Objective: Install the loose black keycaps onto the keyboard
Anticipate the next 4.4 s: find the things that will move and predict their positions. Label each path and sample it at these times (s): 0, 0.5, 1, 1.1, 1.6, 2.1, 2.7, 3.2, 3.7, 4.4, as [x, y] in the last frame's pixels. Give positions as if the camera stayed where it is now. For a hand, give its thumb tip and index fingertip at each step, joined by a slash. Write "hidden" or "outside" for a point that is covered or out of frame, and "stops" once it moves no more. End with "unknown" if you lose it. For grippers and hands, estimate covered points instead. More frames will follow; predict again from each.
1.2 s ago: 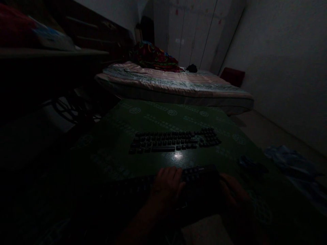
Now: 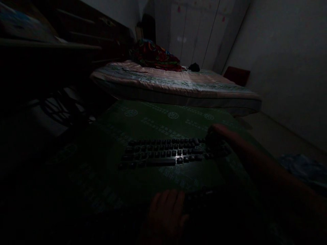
black keycap: [208, 132] [207, 132] [208, 133] [208, 139] [218, 191] [213, 189] [216, 194] hidden hidden hidden
left hand: [182, 213]/[183, 198] [183, 213]/[183, 198] [183, 210]/[185, 196] [184, 209]/[186, 196] [186, 210]/[186, 195] [187, 211]/[187, 196] [188, 211]/[188, 196] [188, 211]/[188, 197] stops
right hand: [211, 137]/[208, 135] [208, 138]/[210, 138] [209, 137]/[207, 138] [211, 145]/[208, 146] [224, 206]/[215, 202] [218, 203]/[212, 201] [222, 210]/[212, 203] [217, 217]/[211, 202] [222, 217]/[216, 203] [233, 210]/[227, 191]

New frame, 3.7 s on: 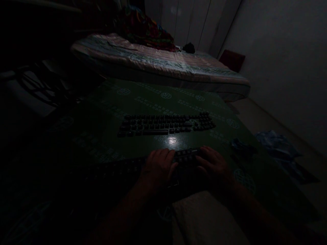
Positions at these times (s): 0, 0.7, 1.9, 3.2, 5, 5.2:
black keycap: hidden hidden hidden [202, 112] hidden [196, 108]
right hand: [200, 166]/[197, 158] [208, 161]/[205, 149] [211, 155]/[206, 149] [200, 112]/[202, 112] unknown

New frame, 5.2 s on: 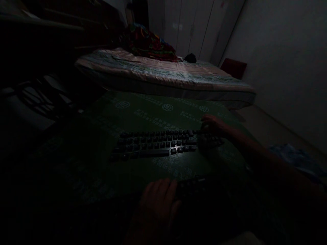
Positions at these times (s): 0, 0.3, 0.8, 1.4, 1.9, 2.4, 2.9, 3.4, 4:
black keycap: [203, 122] [208, 155] [209, 171] [207, 174] [208, 175] [210, 177] hidden hidden hidden
right hand: [204, 133]/[202, 133] [213, 168]/[210, 168] [215, 186]/[210, 184] [213, 189]/[209, 188] [212, 189]/[208, 191] [214, 190]/[208, 189] [211, 200]/[208, 188] [213, 198]/[208, 187] [215, 196]/[211, 187]

